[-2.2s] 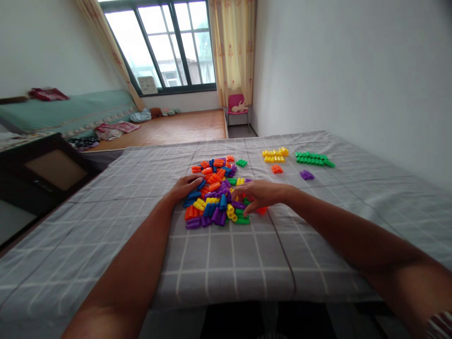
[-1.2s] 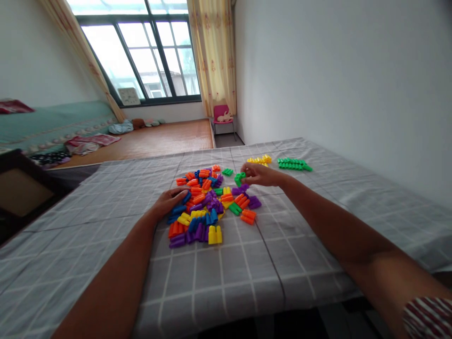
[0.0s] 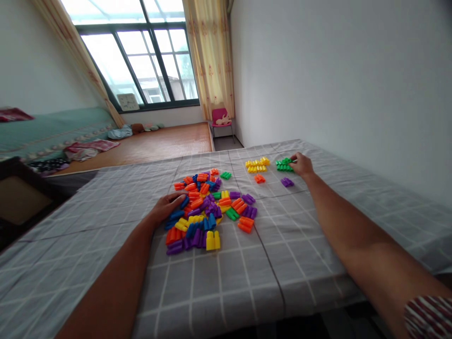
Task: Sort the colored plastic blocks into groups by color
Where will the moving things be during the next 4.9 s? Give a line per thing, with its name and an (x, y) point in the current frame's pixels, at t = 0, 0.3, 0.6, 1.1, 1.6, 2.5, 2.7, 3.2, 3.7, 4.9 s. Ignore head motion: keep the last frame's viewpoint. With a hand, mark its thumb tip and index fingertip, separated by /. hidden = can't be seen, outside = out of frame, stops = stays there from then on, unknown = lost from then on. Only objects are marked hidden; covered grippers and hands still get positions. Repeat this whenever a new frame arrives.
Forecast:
right hand: (290, 163)/(291, 160) (291, 166)/(285, 164) (283, 165)/(282, 160) (287, 162)/(287, 158) (286, 159)/(285, 155) (304, 161)/(301, 158) (307, 171)/(306, 169) (307, 171)/(307, 168) (304, 173)/(304, 170) (217, 198)/(216, 194)

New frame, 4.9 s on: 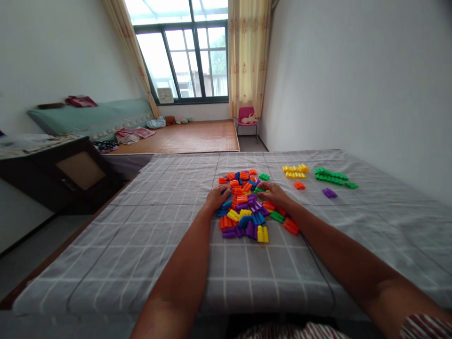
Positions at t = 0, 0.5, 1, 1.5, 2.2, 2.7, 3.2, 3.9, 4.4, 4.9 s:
green plastic block: (258, 191) (299, 168) (352, 178) (342, 176) hidden hidden hidden hidden hidden hidden
green plastic block: (264, 177) (264, 177) (264, 177) (264, 177) (264, 177) (296, 172) (334, 173) hidden hidden hidden
green plastic block: (278, 217) (278, 217) (278, 217) (278, 217) (278, 217) (278, 217) (278, 217) (275, 213) (301, 192) (304, 182)
left hand: (230, 189)/(233, 190) (229, 185)/(228, 186) (227, 183)/(225, 183) (230, 187)/(229, 186) stops
right hand: (258, 194)/(257, 190) (298, 169)/(300, 167) (352, 180)/(352, 178) (339, 177)/(342, 177) (267, 178)/(267, 174) (297, 176)/(296, 170) (329, 176)/(329, 171) (275, 219)/(269, 210) (304, 191)/(295, 188) (304, 186)/(299, 179)

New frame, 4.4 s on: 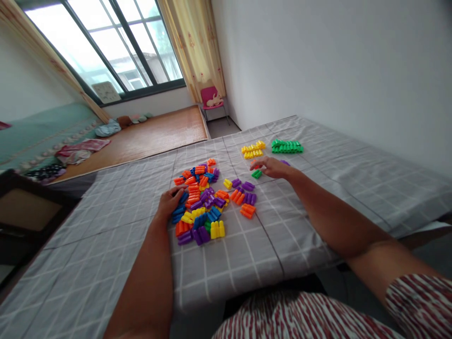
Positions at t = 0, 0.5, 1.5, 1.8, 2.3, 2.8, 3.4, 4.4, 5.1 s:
green plastic block: (257, 174) (258, 163) hidden hidden hidden hidden hidden hidden hidden
purple plastic block: (285, 164) (285, 164) (285, 164) (285, 164) (285, 164) (285, 164) (285, 164) (285, 164) (299, 162)
purple plastic block: hidden hidden (250, 186) (250, 186) (250, 186) (250, 186) (250, 186) (259, 172) (289, 164)
right hand: (261, 171)/(252, 171) (260, 166)/(255, 161) (278, 168)/(278, 164) (283, 170)/(283, 166) (259, 167)/(256, 162) (294, 154)/(300, 146) (282, 165)/(283, 160) (262, 171)/(260, 168) (302, 158)/(300, 155)

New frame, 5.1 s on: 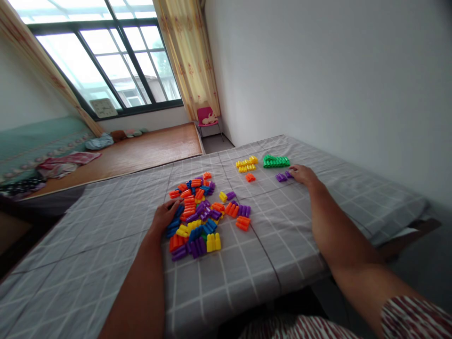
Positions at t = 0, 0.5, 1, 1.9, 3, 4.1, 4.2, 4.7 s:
orange plastic block: (232, 210) (232, 210) (232, 210) (232, 210) (259, 176) (250, 184) stops
right hand: (292, 172)/(290, 170) (291, 182)/(287, 174) (281, 181)/(278, 172) (275, 171)/(276, 165) (264, 176)/(259, 175) (250, 180)/(248, 178) (248, 180)/(247, 177) (250, 191)/(251, 185)

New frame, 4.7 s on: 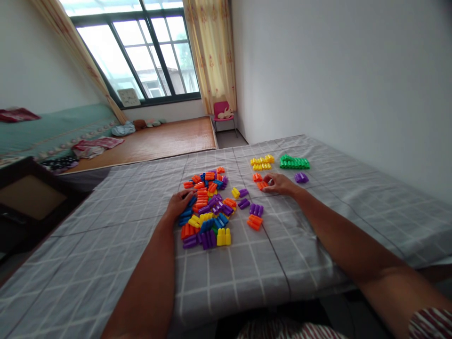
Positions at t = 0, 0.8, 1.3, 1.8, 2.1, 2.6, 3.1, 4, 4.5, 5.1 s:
orange plastic block: (230, 203) (230, 203) (223, 204) (214, 205) (260, 167) (264, 176) stops
orange plastic block: hidden hidden hidden hidden hidden hidden hidden (196, 188) (237, 168) (260, 169)
right hand: (262, 190)/(264, 183) (246, 212)/(238, 196) (228, 198)/(223, 193) (221, 208)/(219, 202) (259, 174)/(260, 169) (268, 179)/(267, 174) (222, 186)/(218, 182) (197, 192)/(195, 187) (240, 168)/(237, 162) (255, 174)/(259, 169)

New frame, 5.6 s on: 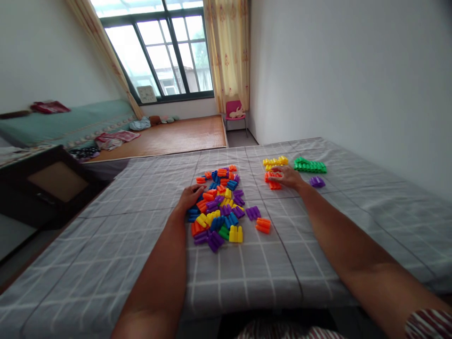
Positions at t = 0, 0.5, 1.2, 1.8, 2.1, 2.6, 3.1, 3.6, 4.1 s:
orange plastic block: hidden (210, 195) (210, 195) (208, 194) (235, 175) (279, 173) stops
right hand: (269, 178)/(272, 171) (214, 198)/(214, 194) (231, 185)/(229, 184) (209, 196)/(209, 191) (238, 175)/(240, 173) (279, 173)/(282, 173) (274, 165)/(277, 165) (202, 211)/(200, 200) (204, 211)/(208, 202)

